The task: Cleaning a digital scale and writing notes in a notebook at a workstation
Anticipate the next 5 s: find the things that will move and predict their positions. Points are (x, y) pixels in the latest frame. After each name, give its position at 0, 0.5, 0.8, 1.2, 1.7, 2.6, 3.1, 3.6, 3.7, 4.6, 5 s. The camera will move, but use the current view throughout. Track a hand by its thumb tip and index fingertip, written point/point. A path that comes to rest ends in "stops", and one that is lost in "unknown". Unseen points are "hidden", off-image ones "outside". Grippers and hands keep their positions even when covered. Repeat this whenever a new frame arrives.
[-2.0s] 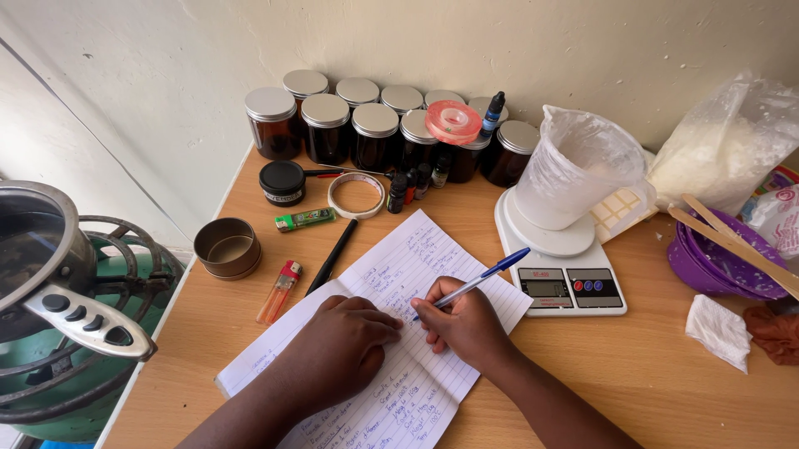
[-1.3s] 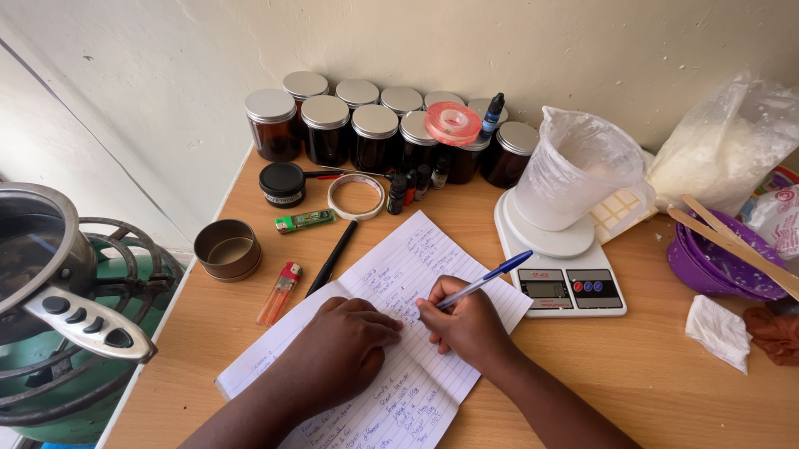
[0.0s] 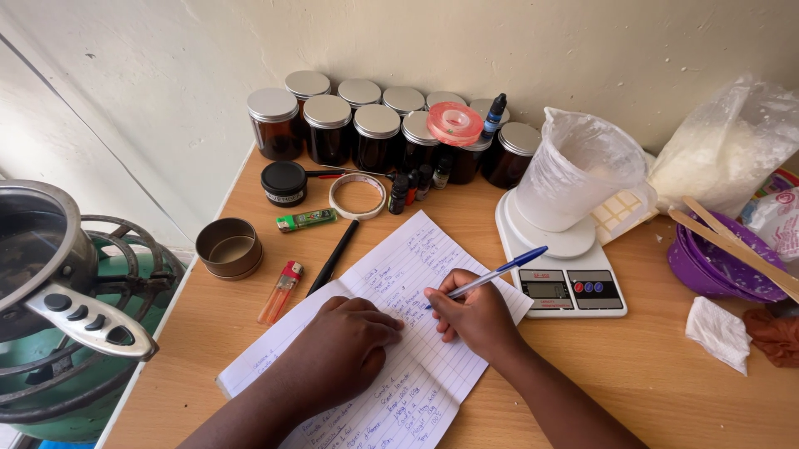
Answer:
right hand: (426, 292)/(439, 307) (429, 290)/(442, 303) (431, 289)/(443, 303) (432, 290)/(444, 305) (432, 289)/(446, 305) (416, 308)/(432, 324) (417, 306)/(434, 321) (419, 306)/(436, 321) (420, 304)/(437, 320) (422, 301)/(439, 316) (425, 297)/(441, 313)

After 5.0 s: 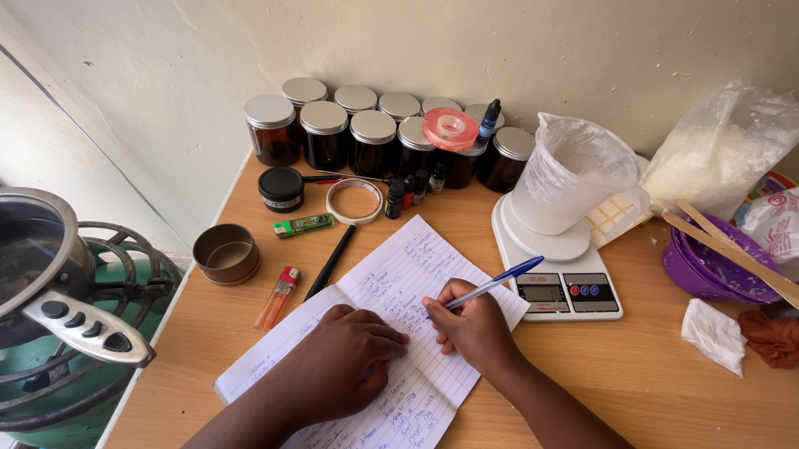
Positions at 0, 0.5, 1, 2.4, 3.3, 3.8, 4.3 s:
right hand: (423, 302)/(439, 318) (425, 304)/(440, 318) (429, 298)/(443, 314) (417, 320)/(438, 332) (419, 318)/(439, 331) (423, 313)/(443, 329) (424, 311)/(445, 327)

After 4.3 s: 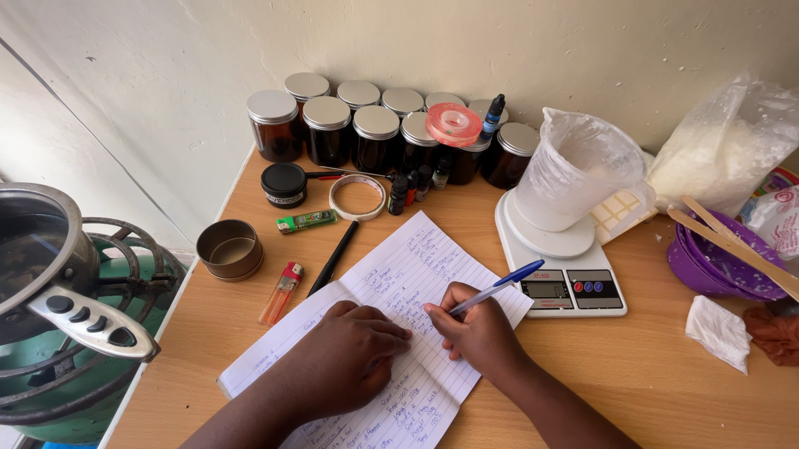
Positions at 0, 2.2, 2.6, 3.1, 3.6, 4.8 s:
red exercise book with lined pages: (383, 339) (440, 314) (454, 332) (654, 351) (695, 376) (718, 381)
left hand: (384, 358)/(409, 349) (388, 332)/(400, 307) (396, 375)/(412, 322) (458, 334)/(469, 298) (559, 331)/(566, 292) (538, 314)/(553, 292)
right hand: (427, 307)/(448, 324) (512, 274)/(518, 292) (501, 316)/(483, 289) (711, 356)/(695, 319) (756, 388)/(744, 370) (621, 298)/(604, 282)

